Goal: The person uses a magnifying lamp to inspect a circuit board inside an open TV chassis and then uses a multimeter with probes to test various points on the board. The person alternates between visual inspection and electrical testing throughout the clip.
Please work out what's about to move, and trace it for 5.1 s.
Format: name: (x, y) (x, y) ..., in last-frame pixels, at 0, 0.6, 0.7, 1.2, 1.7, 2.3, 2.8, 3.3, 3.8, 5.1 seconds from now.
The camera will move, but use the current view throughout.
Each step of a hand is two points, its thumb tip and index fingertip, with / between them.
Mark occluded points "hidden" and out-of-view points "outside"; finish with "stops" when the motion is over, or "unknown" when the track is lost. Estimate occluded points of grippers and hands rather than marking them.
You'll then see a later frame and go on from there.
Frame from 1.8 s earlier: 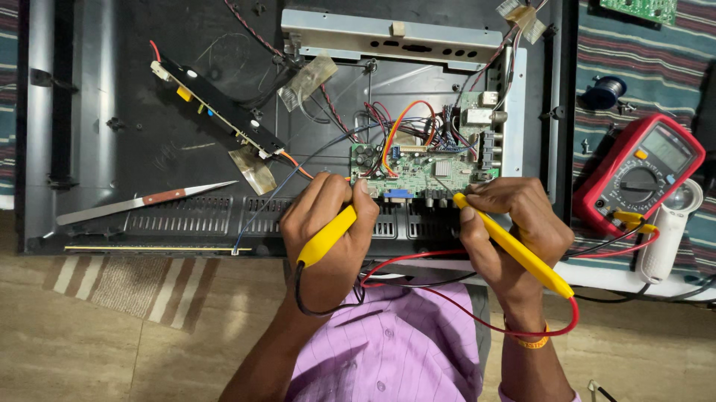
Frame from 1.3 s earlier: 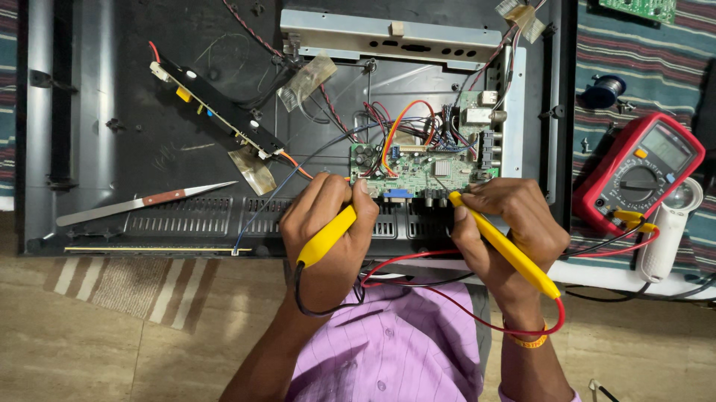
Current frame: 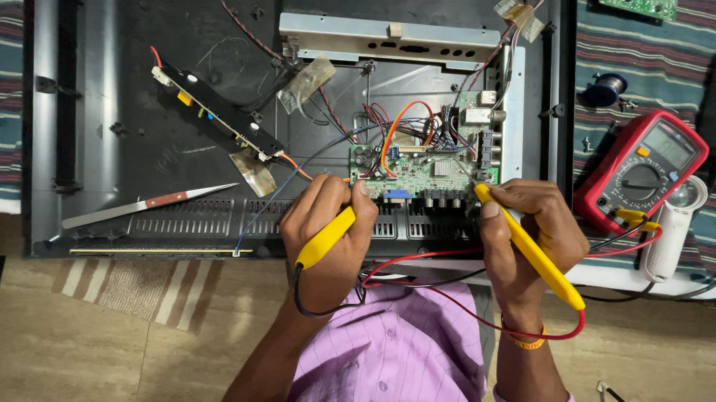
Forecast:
yellow multimeter probe with red lead: (528, 246) (521, 236) (532, 236) (501, 226) (500, 218) (494, 214) (493, 216) (487, 214) (484, 217) (563, 243)
right hand: (494, 197)/(500, 201) (476, 194)/(493, 178) (475, 196)/(488, 185) (449, 196)/(456, 188) (452, 193)/(462, 184) (446, 187)/(454, 177) (445, 187)/(453, 179) (440, 187)/(448, 176) (438, 187)/(447, 177) (499, 202)/(507, 200)

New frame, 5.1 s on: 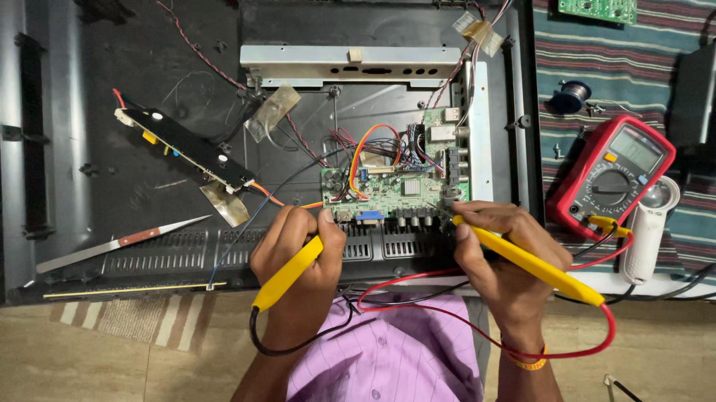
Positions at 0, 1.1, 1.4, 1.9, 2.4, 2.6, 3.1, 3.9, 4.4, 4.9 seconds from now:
yellow multimeter probe with red lead: (527, 260) (518, 262) (521, 260) (512, 247) (509, 245) (509, 243) (511, 243) (498, 250) (500, 256) (562, 204)
right hand: (464, 221)/(471, 218) (459, 219)/(468, 221) (462, 218)/(469, 220) (458, 204)/(470, 202) (458, 203)/(469, 199) (459, 204)/(470, 199) (459, 202)/(470, 200) (455, 204)/(467, 200) (455, 211)/(468, 206) (508, 167)/(513, 156)

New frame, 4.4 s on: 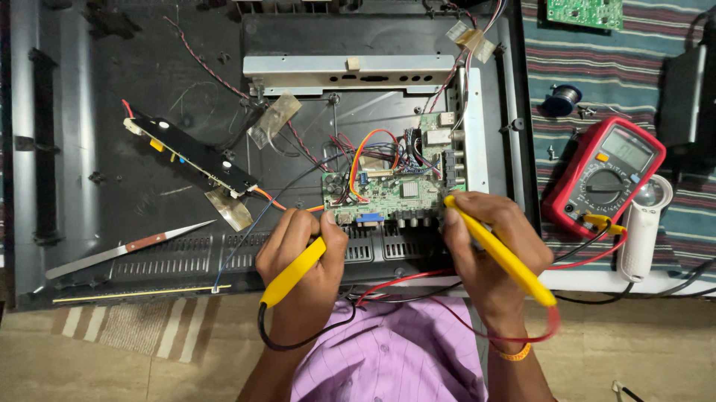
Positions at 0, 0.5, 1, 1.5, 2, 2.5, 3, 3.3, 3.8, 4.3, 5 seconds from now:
yellow multimeter probe with red lead: (499, 250) (557, 197) (497, 172) (492, 169) (488, 168) (489, 168) (483, 172) (508, 167) (550, 213) (543, 274) (469, 268)
right hand: (454, 208)/(467, 203) (503, 163)/(508, 152) (452, 141)/(462, 135) (449, 140)/(457, 130) (446, 140)/(453, 132) (449, 140)/(456, 131) (443, 141)/(453, 136) (458, 137)/(462, 130) (505, 164)/(525, 150) (493, 223)/(501, 213) (438, 216)/(449, 210)

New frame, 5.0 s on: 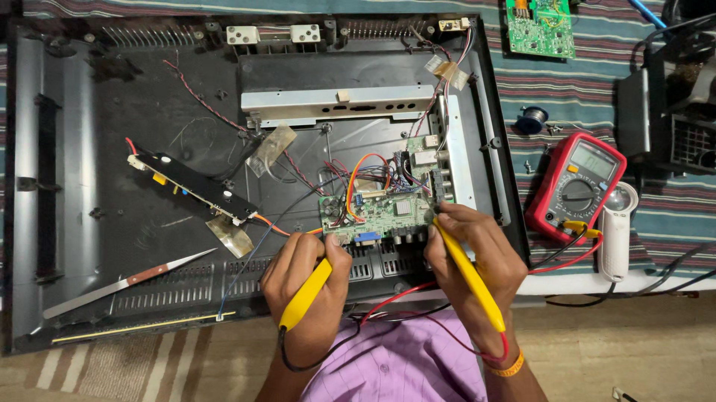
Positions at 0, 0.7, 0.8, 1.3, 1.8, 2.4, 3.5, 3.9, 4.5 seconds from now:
yellow multimeter probe with red lead: (470, 274) (468, 270) (466, 269) (478, 275) (475, 275) (471, 274) (491, 285) stops
right hand: (436, 227)/(447, 221) (434, 225)/(444, 216) (434, 224)/(443, 215) (438, 229)/(446, 221) (435, 230)/(443, 222) (434, 229)/(441, 223) (448, 235)/(457, 232) stops

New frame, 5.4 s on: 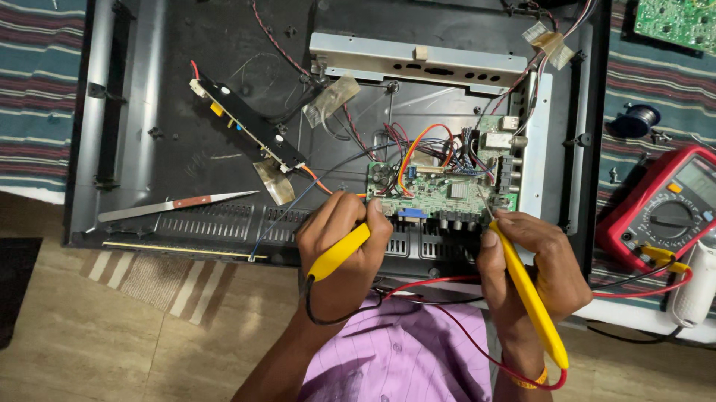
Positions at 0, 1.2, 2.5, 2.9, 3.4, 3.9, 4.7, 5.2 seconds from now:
yellow multimeter probe with red lead: (529, 294) (571, 253) (448, 312) (448, 314) (450, 310) (450, 310) (457, 308) (457, 306)
right hand: (495, 226)/(508, 232) (481, 220)/(489, 215) (426, 243)/(436, 246) stops

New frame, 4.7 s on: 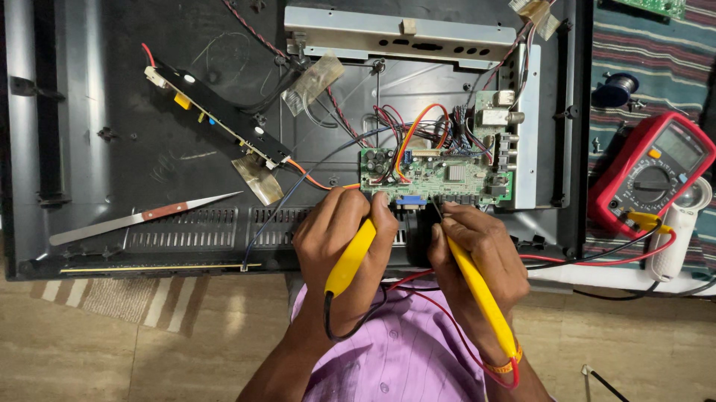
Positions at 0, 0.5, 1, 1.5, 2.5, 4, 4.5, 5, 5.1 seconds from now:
yellow multimeter probe with red lead: (478, 290) (478, 288) (479, 288) (527, 269) (482, 236) (592, 283) (592, 284) (582, 281) (579, 281)
right hand: (435, 223)/(450, 224) (436, 226)/(452, 226) (436, 227)/(450, 225) (450, 217)/(461, 215) (424, 205)/(441, 200) (532, 227)/(534, 228) (534, 228)/(538, 226) (520, 224)/(527, 221) (519, 224)/(524, 220)

